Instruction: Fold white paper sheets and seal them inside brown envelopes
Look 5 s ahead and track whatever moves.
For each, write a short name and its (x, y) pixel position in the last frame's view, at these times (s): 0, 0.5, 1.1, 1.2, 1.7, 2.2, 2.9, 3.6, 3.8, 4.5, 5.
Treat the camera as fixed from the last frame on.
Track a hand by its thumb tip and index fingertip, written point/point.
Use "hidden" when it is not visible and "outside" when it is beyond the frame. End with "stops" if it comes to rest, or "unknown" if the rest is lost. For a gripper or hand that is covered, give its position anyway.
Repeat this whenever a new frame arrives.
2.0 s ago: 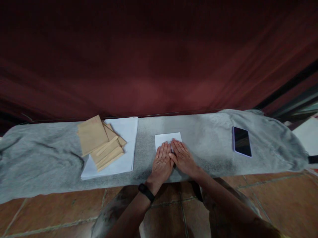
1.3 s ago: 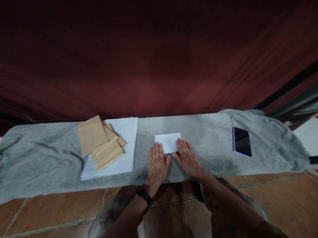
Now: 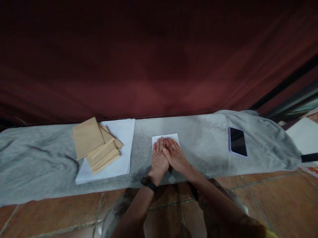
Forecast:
left hand: (166, 152)/(166, 141) (164, 149)/(163, 139) (168, 149)/(164, 139) (168, 149)/(164, 139) (167, 147)/(160, 138) (161, 146)/(154, 138) (163, 149)/(160, 140) (160, 150)/(156, 140) (161, 155)/(160, 144) (155, 154)/(160, 148) (153, 141)/(152, 143)
right hand: (165, 150)/(164, 141) (167, 145)/(168, 137) (171, 145)/(173, 136) (171, 145)/(173, 136) (176, 145)/(178, 135) (180, 143)/(182, 135) (168, 150)/(167, 140) (173, 147)/(175, 137) (175, 146)/(174, 137) (174, 154)/(174, 139) (178, 140)/(176, 143)

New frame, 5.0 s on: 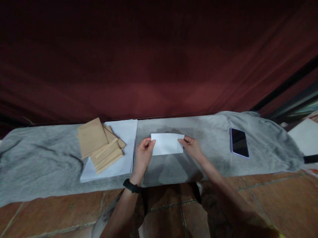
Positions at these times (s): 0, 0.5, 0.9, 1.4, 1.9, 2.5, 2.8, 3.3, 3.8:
left hand: (155, 141)/(154, 143) (159, 150)/(158, 143) (157, 153)/(154, 145) (172, 153)/(168, 143) (169, 152)/(168, 141) (169, 151)/(165, 141) (169, 153)/(162, 142) (170, 153)/(163, 142) (167, 155)/(166, 143)
right hand: (179, 140)/(178, 144) (180, 141)/(180, 135) (179, 143)/(178, 134) (179, 144)/(179, 138) (168, 150)/(167, 141) (172, 149)/(174, 140) (174, 149)/(176, 139) (179, 148)/(180, 138) (168, 151)/(166, 143)

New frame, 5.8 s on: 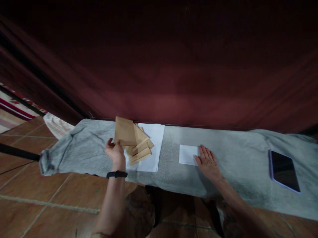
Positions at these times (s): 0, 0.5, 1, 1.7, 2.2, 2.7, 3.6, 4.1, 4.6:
brown envelope: (125, 132) (172, 139) (177, 143) (180, 150) (184, 152) (184, 151) (188, 158) (193, 163) (185, 157)
left hand: (122, 142)/(118, 139) (177, 152)/(171, 150) (192, 160)/(187, 156) (195, 165)/(195, 146) (187, 165)/(189, 143) (187, 163)/(189, 143) (184, 167)/(192, 148) (187, 173)/(198, 156) (181, 166)/(188, 147)
right hand: (197, 158)/(199, 147) (197, 154)/(197, 147) (193, 152)/(190, 151) (200, 151)/(197, 151) (201, 153)/(200, 153) (207, 147)/(203, 147) (203, 167)/(197, 162) unknown

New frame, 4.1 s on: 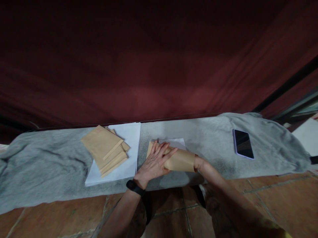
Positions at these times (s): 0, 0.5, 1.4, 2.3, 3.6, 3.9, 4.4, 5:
folded white paper sheet: (172, 147) (172, 148) (171, 149) (179, 139) hidden hidden hidden hidden
brown envelope: (172, 158) (164, 153) (149, 148) (149, 147) (159, 148) (161, 148) (167, 135) (170, 140)
left hand: (168, 169)/(176, 150) (161, 163)/(165, 142) (146, 158)/(145, 136) (147, 156)/(144, 136) (160, 159)/(159, 137) (160, 158)/(160, 136) (169, 147)/(167, 145) (170, 156)/(168, 153)

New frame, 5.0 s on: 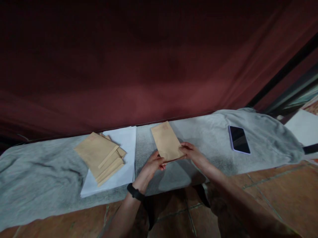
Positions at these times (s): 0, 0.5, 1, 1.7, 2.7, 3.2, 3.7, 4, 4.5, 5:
left hand: (167, 159)/(166, 155) (166, 159)/(160, 148) (171, 155)/(172, 146) (172, 135)/(173, 128) (180, 161)/(181, 150) (185, 178)/(184, 163) (186, 181)/(185, 163) (187, 182)/(186, 163) (187, 181)/(185, 163) (185, 184)/(184, 168)
right hand: (180, 149)/(179, 148) (183, 154)/(180, 147) (176, 158)/(169, 150) (178, 153)/(174, 155) (180, 144)/(174, 144) (173, 152)/(168, 145) (169, 139)/(168, 131) (168, 135)/(168, 127) (170, 147)/(167, 139) (175, 162)/(170, 153)

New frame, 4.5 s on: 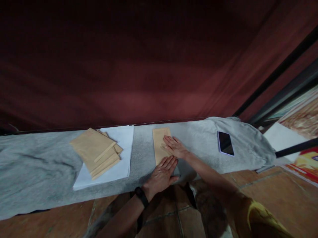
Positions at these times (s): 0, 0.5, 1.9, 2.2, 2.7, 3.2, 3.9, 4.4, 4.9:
left hand: (179, 178)/(178, 162) (177, 182)/(176, 167) (175, 183)/(177, 167) (171, 180)/(174, 168) (164, 168)/(168, 163) (161, 163)/(165, 162) (168, 173)/(166, 158) (168, 173)/(162, 157) (174, 171)/(173, 157)
right hand: (165, 147)/(163, 139) (169, 161)/(164, 153) (166, 154)/(161, 146) (169, 159)/(163, 151) (173, 166)/(168, 158) (174, 159)/(169, 157) (169, 176)/(167, 162) (177, 172)/(174, 160) (179, 166)/(172, 159)

